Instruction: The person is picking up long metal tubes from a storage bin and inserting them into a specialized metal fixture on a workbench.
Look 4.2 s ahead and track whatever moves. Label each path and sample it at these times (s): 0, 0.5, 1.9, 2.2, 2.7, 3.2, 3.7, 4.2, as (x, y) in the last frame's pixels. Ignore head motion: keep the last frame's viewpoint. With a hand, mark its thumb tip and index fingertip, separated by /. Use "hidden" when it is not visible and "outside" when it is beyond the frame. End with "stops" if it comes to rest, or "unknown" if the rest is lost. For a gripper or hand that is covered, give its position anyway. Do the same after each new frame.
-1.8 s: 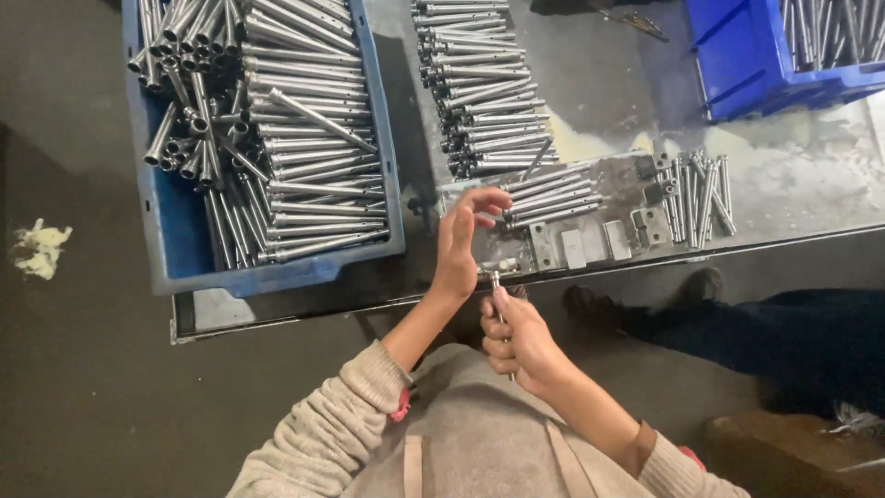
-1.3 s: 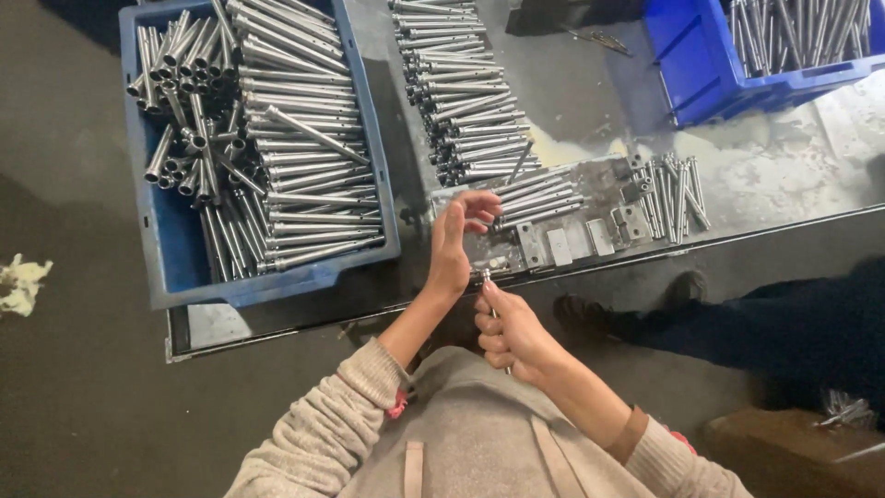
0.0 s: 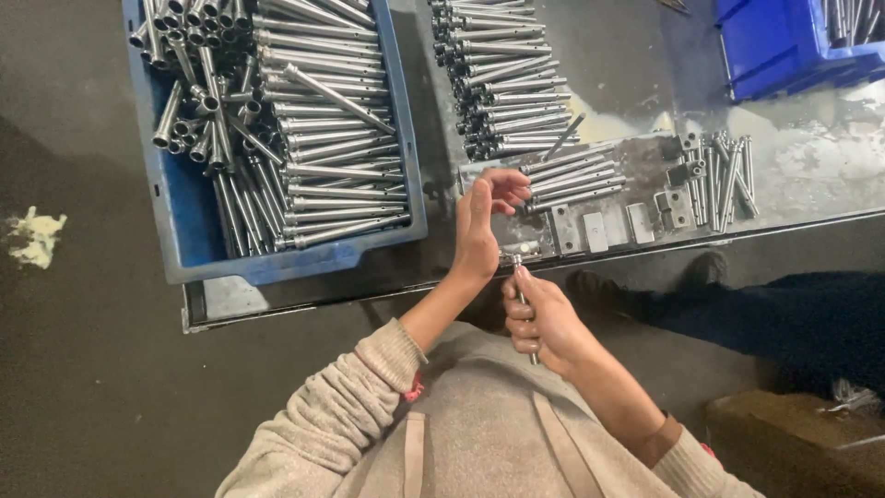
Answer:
steel tube: (526, 311) (520, 308) (626, 251) (784, 178) (774, 170) stops
bunch of steel tubes: hidden hidden hidden hidden (350, 110) (336, 123) stops
left hand: (475, 179)/(526, 183) (482, 174)/(533, 181) (485, 195)/(512, 192) (480, 188)/(508, 186) (482, 186)/(494, 185) (450, 236)/(471, 237) (402, 245)/(425, 242) (425, 237)/(445, 232)
right hand: (521, 268)/(506, 293) (516, 263)/(508, 293) (588, 261)/(594, 252) (755, 163)/(786, 138) (343, 169)/(311, 47) (339, 168)/(296, 79) (329, 144)/(302, 95) (331, 155)/(308, 99)

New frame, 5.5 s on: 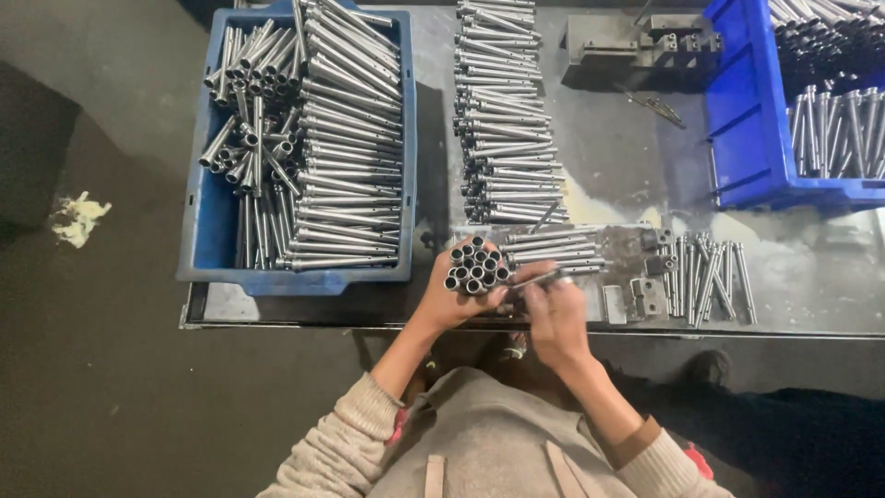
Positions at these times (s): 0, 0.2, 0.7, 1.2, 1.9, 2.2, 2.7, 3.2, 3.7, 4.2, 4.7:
bunch of steel tubes: (476, 267) (476, 263) (467, 263) (460, 267) (482, 270) (482, 268) (492, 277) (473, 259) (475, 260) (477, 256) (469, 265)
steel tube: (536, 279) (511, 347) (491, 362) (508, 363) (593, 314) (593, 297) (738, 281) hidden hidden hidden hidden
steel tube: hidden hidden hidden hidden hidden hidden hidden (494, 354) (489, 368) (594, 310) (649, 346)
left hand: (508, 292)/(497, 260) (503, 281)/(496, 252) (501, 291)/(493, 259) (499, 284)/(486, 260) (521, 284)/(512, 264) (525, 280)/(513, 262) (534, 293)/(519, 264) (508, 272)/(494, 253) (507, 286)/(495, 256) (513, 276)/(499, 255) (512, 274)/(493, 258)
right hand: (527, 285)/(511, 281) (516, 325)/(493, 348) (494, 324)/(479, 347) (507, 357)/(494, 359) (558, 308)/(564, 309) (557, 300)/(563, 297) (696, 273)/(732, 244) (492, 332)/(482, 358) (490, 332)/(478, 355) (567, 307)/(563, 298) (614, 341)/(614, 342)

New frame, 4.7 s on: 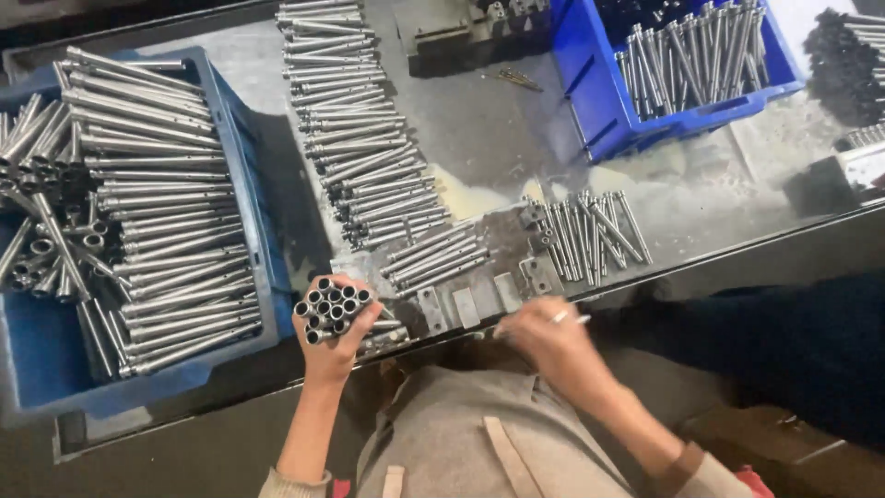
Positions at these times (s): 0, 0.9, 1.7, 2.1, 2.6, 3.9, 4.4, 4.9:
steel tube: hidden (393, 395) (482, 309) (498, 339) hidden hidden hidden hidden
steel tube: hidden hidden hidden hidden (390, 302) (477, 293) (603, 236) hidden
left hand: (380, 303)/(357, 292) (373, 312)/(346, 295) (384, 306)/(356, 291) (388, 300)/(361, 291) (399, 329)/(356, 287) (375, 300)/(360, 290) (398, 308)/(374, 299) (362, 303)/(345, 292)
right hand: (510, 331)/(510, 333) (385, 358)/(371, 388) (456, 315)/(451, 306) (463, 359)/(470, 350) (400, 323)/(393, 284) (439, 305)/(443, 298) (573, 235)/(587, 205) (378, 364)/(361, 388)

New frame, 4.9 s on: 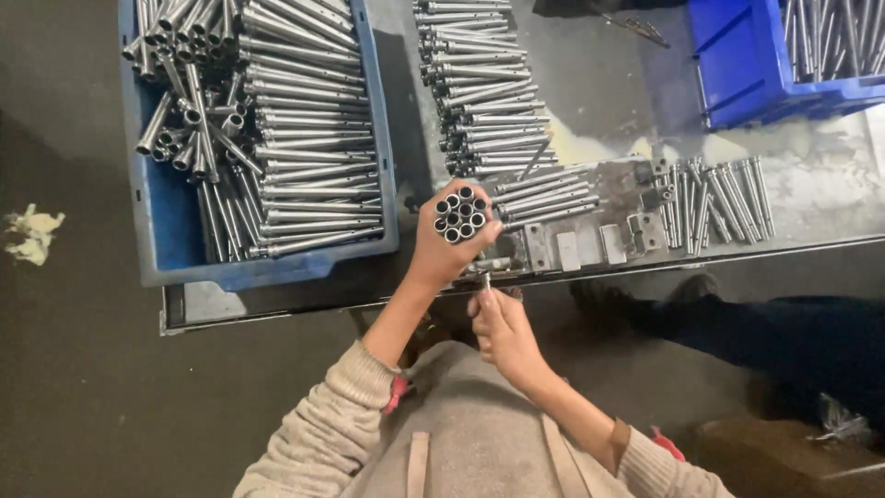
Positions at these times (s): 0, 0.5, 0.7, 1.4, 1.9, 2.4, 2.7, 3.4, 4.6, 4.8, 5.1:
bunch of steel tubes: (460, 216) (464, 215) (486, 220) (487, 221) (458, 225) (462, 219) (462, 222) (474, 217) (462, 221) stops
steel tube: (491, 315) (472, 340) (553, 293) (776, 199) (797, 208) stops
steel tube: hidden hidden hidden hidden (550, 221) (494, 320) (493, 328) (593, 258) hidden hidden hidden
steel tube: hidden hidden hidden hidden hidden hidden hidden hidden (530, 278) (495, 318) (494, 318)
left hand: (504, 221)/(489, 207) (501, 221)/(491, 213) (519, 230)/(504, 207) (532, 220)/(511, 210) (505, 226)/(486, 213) (505, 230)/(490, 215) (507, 227)/(493, 212) (521, 219)/(502, 210) (501, 221)/(491, 212) stops
right hand: (489, 291)/(468, 311) (456, 339)/(481, 356) (549, 297)/(537, 282) (730, 191)/(765, 166) (548, 224)/(530, 241) (493, 276)/(479, 303) (493, 319)/(483, 310) (556, 264)/(563, 262) (534, 269)/(506, 283) (495, 295)/(479, 314) (490, 286)/(475, 308)

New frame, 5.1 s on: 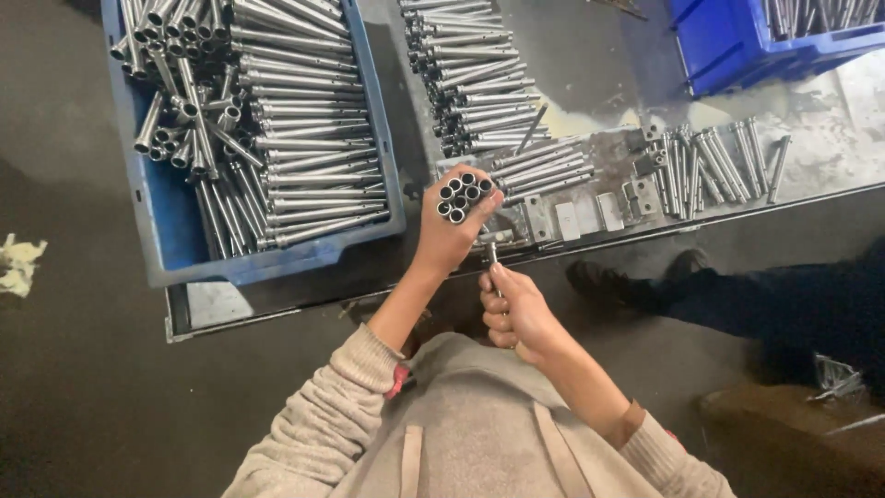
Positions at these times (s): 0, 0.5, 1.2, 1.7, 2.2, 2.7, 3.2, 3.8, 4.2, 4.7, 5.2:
bunch of steel tubes: (463, 196) (464, 195) (469, 187) (473, 191) (457, 186) (474, 191) (482, 186) (497, 193) (469, 187) (472, 191) (459, 184)
steel tube: (501, 293) (503, 301) (639, 235) hidden hidden hidden hidden hidden hidden hidden hidden
steel tube: hidden hidden hidden (513, 184) (499, 294) (519, 289) (595, 219) hidden hidden hidden hidden
steel tube: hidden hidden hidden hidden hidden hidden hidden (524, 187) (497, 293) stops
left hand: (500, 193)/(492, 189) (503, 191)/(494, 183) (504, 173)/(503, 177) (516, 187)/(509, 170) (502, 181)/(490, 186) (518, 194)/(502, 181) (519, 176)/(511, 177) (539, 195)/(530, 174) (502, 183)/(495, 174) (508, 186)/(502, 186) (499, 174)/(495, 180)
right hand: (494, 262)/(482, 286) (498, 295)/(492, 301) (602, 232)/(599, 226) (511, 189)/(511, 193) (494, 262)/(481, 287) (514, 289)/(508, 281) (556, 230)/(561, 228) (513, 211)/(501, 188) (490, 257)/(473, 280) (488, 254)/(477, 278) (496, 265)/(484, 293)

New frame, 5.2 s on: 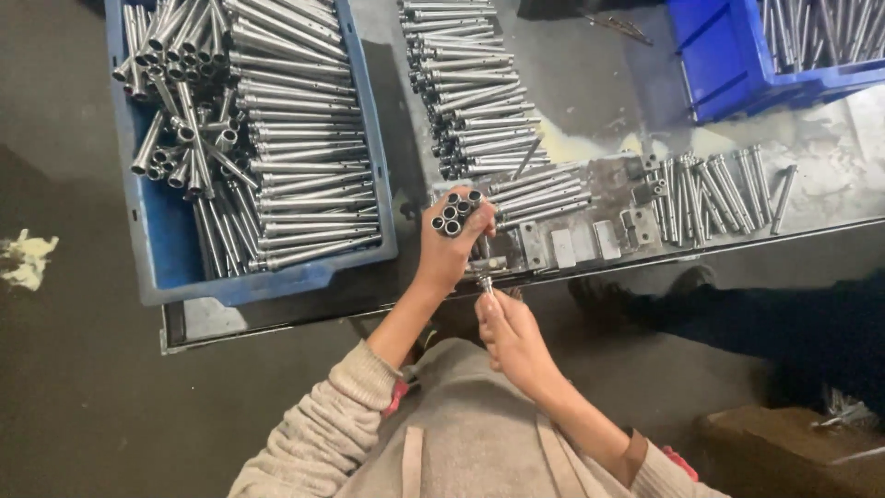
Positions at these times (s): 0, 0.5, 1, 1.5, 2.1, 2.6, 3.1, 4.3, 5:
bunch of steel tubes: (455, 213) (458, 210) (480, 223) (469, 225) (463, 226) (464, 224) (456, 220) (448, 216) (443, 220)
steel tube: (494, 318) (490, 321) (593, 252) (667, 245) hidden hidden hidden hidden hidden
steel tube: hidden hidden hidden hidden (548, 214) (490, 320) (494, 324) (492, 322) (490, 317)
left hand: (495, 205)/(491, 210) (498, 205)/(494, 210) (520, 218)/(515, 220) (507, 206)/(507, 206) (504, 218)/(505, 195) (508, 211)/(502, 212) (498, 205)/(496, 212) (488, 199)/(487, 206) (480, 202)/(482, 212)
right hand: (491, 294)/(478, 321) (484, 279)/(476, 304) (561, 253)/(560, 242) (630, 245)/(633, 237) (539, 221)/(524, 231) (485, 288)/(472, 309) (486, 280)/(484, 308) (486, 275)/(480, 306) (475, 294)/(467, 305)

